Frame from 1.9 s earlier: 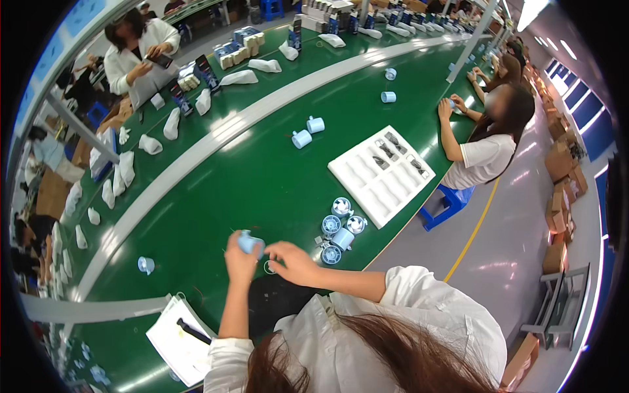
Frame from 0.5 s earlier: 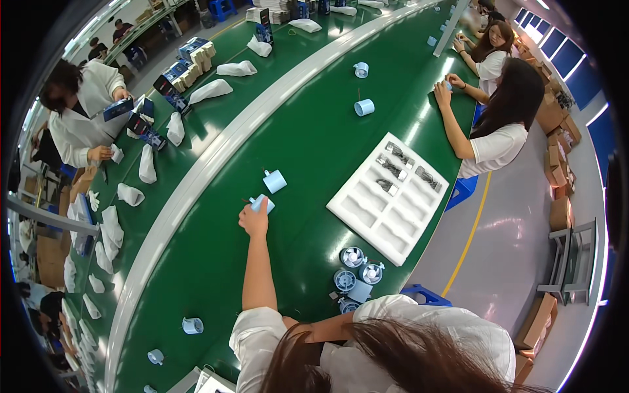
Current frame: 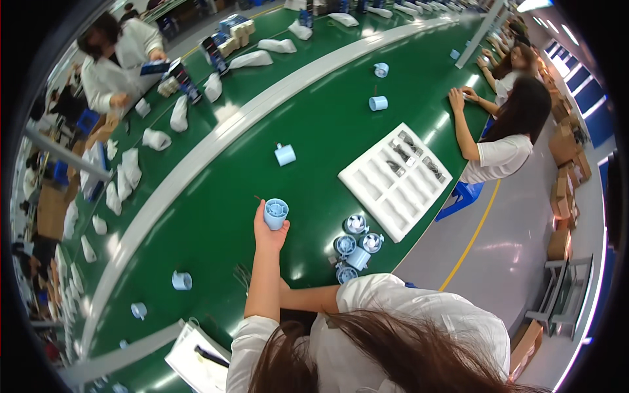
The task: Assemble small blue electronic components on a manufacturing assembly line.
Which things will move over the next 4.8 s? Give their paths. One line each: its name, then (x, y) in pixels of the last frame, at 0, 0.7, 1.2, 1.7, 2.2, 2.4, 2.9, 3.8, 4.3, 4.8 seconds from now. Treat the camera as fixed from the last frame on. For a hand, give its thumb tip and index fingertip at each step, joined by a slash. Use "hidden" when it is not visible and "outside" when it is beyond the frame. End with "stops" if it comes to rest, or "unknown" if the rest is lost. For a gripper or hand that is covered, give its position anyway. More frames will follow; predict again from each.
light blue fan housing: (275, 213) (284, 379) (296, 372) (312, 380) outside outside outside (309, 373) (310, 378) (318, 378)
thin wire with white connector: hidden (281, 309) (303, 301) (323, 317) (309, 325) (311, 333) (309, 336) hidden hidden hidden
left hand: (264, 203)/(268, 205) (266, 320)/(292, 316) (276, 313)/(297, 302) (304, 336)/(318, 315) (267, 313)/(287, 297) (278, 323)/(292, 303) (280, 326)/(293, 306) (305, 344)/(293, 313) (317, 336)/(278, 315) (293, 330)/(304, 306)
right hand: (255, 292)/(255, 290) (305, 308)/(298, 296) (307, 298)/(299, 297) (315, 277)/(306, 281) (312, 325)/(317, 321) (314, 333)/(321, 331) (313, 336)/(320, 334) (324, 331)/(318, 328) (315, 336)/(306, 327) (314, 314)/(305, 311)

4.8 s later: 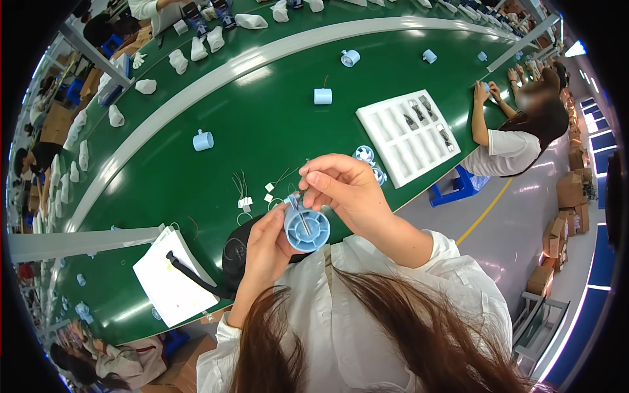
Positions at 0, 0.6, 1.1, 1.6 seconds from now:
light blue fan housing: (306, 227) (291, 222) stops
left hand: (280, 212)/(296, 196) (314, 232)/(287, 195) stops
right hand: (313, 178)/(305, 172) (304, 209)/(309, 208) (305, 213)/(310, 214) (297, 216)/(300, 211)

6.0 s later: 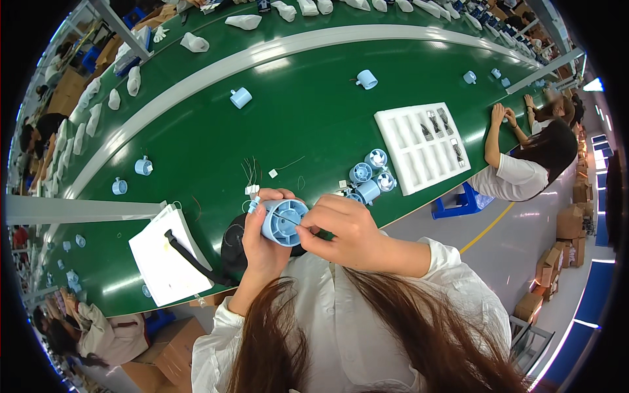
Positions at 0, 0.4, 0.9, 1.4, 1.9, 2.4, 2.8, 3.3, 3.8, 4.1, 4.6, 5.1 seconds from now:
light blue fan housing: (284, 221) (285, 222) (284, 223) (282, 223) (282, 224) (286, 217) (313, 205) (408, 211) (344, 209) (317, 209) (315, 216) (324, 231)
left hand: (254, 206)/(279, 198) (262, 208)/(281, 198) (275, 221)/(286, 201) (280, 228)/(278, 198) (285, 229)/(283, 201) (298, 230)/(283, 198) (317, 220)/(297, 186) (351, 208)/(350, 187) (335, 222)/(320, 181) (323, 223)/(303, 182) (324, 226)/(310, 189) (327, 235)/(316, 199)
right hand: (303, 229)/(309, 227) (302, 230)/(308, 228) (304, 228)/(306, 225) (309, 227)/(311, 222) (309, 227)/(310, 225) (313, 216)/(309, 201) (321, 207)/(315, 188) (374, 169)/(366, 168) (338, 180)/(335, 177) (327, 195)/(330, 193) (326, 198)/(330, 199) (330, 206)/(334, 206)

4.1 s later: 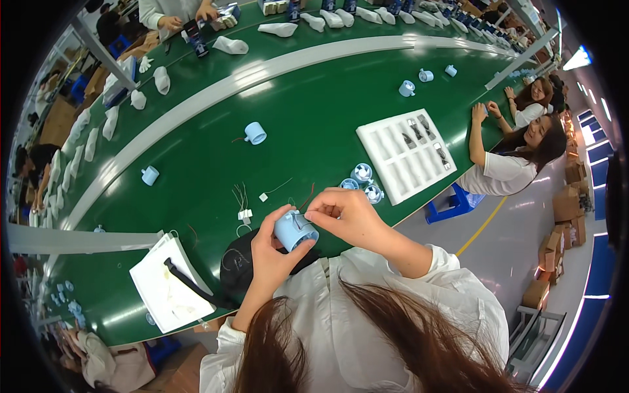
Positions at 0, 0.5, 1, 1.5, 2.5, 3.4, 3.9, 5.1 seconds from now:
light blue fan housing: (296, 231) (296, 236) (302, 244) (300, 243) (141, 220) stops
light blue fan housing: (255, 133) (255, 133) (255, 133) (255, 133) (197, 156) (235, 193) (261, 221) (257, 224)
thin wire with white connector: (262, 196) (262, 196) (262, 196) (262, 196) hidden (282, 194) (292, 205) (275, 229)
left hand: (311, 241)/(289, 207) (312, 244)/(296, 213) (316, 252)/(302, 221) (316, 251)/(295, 218) (193, 159)/(198, 172) (221, 188)/(247, 183) (252, 209)/(282, 208) (236, 203)/(255, 202)
right hand: (311, 217)/(313, 215) (310, 220)/(314, 220) (314, 226)/(318, 226) (306, 232)/(305, 226) (252, 197)/(254, 189) (272, 186)/(269, 173) (285, 189)/(279, 192) (270, 230)/(272, 226)

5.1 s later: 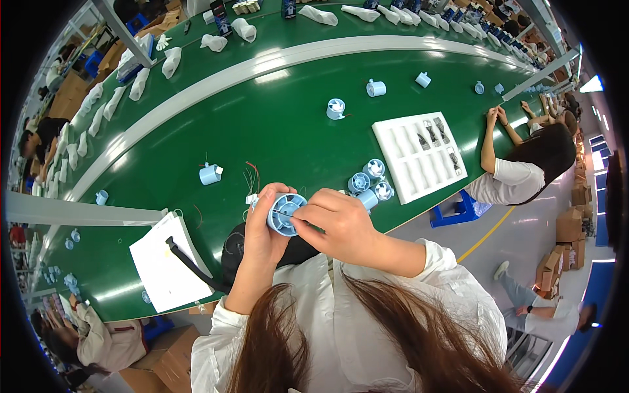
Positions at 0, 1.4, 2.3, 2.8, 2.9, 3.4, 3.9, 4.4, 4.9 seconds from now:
light blue fan housing: (287, 214) (265, 202) (272, 211) (267, 215) (268, 218) (270, 217) (225, 158) (118, 211) (118, 211)
light blue fan housing: (336, 108) (336, 108) (336, 108) (336, 108) (336, 108) (336, 108) (336, 108) (226, 136) (218, 142)
thin wire with white connector: hidden hidden hidden hidden hidden hidden hidden (253, 199) (279, 200)
left hand: (263, 189)/(283, 189) (286, 218)/(284, 186) (292, 212)/(298, 191) (319, 235)/(296, 191) (320, 236)/(296, 192) (315, 237)/(296, 196) (247, 183)/(229, 162) (226, 152)/(233, 132) (218, 152)/(225, 153)
right hand: (299, 222)/(302, 217) (307, 210)/(305, 203) (310, 179)/(305, 173) (309, 203)/(310, 200) (309, 205)/(311, 202) (300, 212)/(301, 207) (277, 190)/(277, 183) (259, 198)/(262, 190) (269, 188)/(272, 186)

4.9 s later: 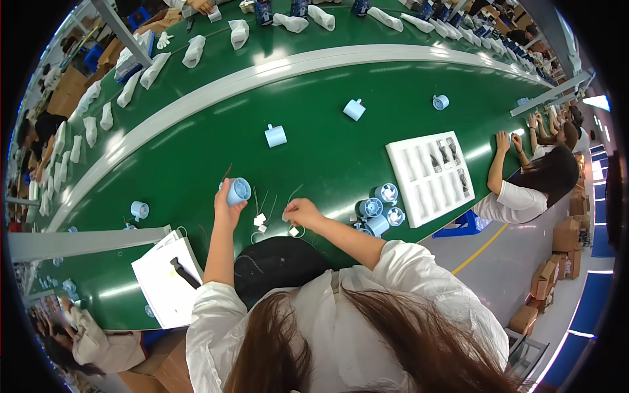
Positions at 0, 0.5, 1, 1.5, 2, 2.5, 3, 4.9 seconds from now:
light blue fan housing: (238, 191) (321, 364) (342, 376) (322, 380) (322, 366) (316, 349) (315, 327) (323, 322)
thin wire with white connector: (293, 230) (309, 250) (325, 255) (302, 279) (303, 285) hidden hidden hidden
left hand: (228, 181)/(235, 181) (286, 264)/(301, 255) (298, 281)/(318, 265) (273, 253)/(297, 249) (279, 260)/(303, 254) (290, 273)/(301, 249) (309, 276)/(288, 238) (331, 283)/(311, 249)
right hand: (283, 218)/(285, 215) (310, 252)/(304, 247) (341, 225)/(331, 231) (309, 281)/(309, 278) (311, 288)/(317, 288) (317, 277)/(313, 272) (319, 269)/(314, 258) (326, 267)/(329, 265)

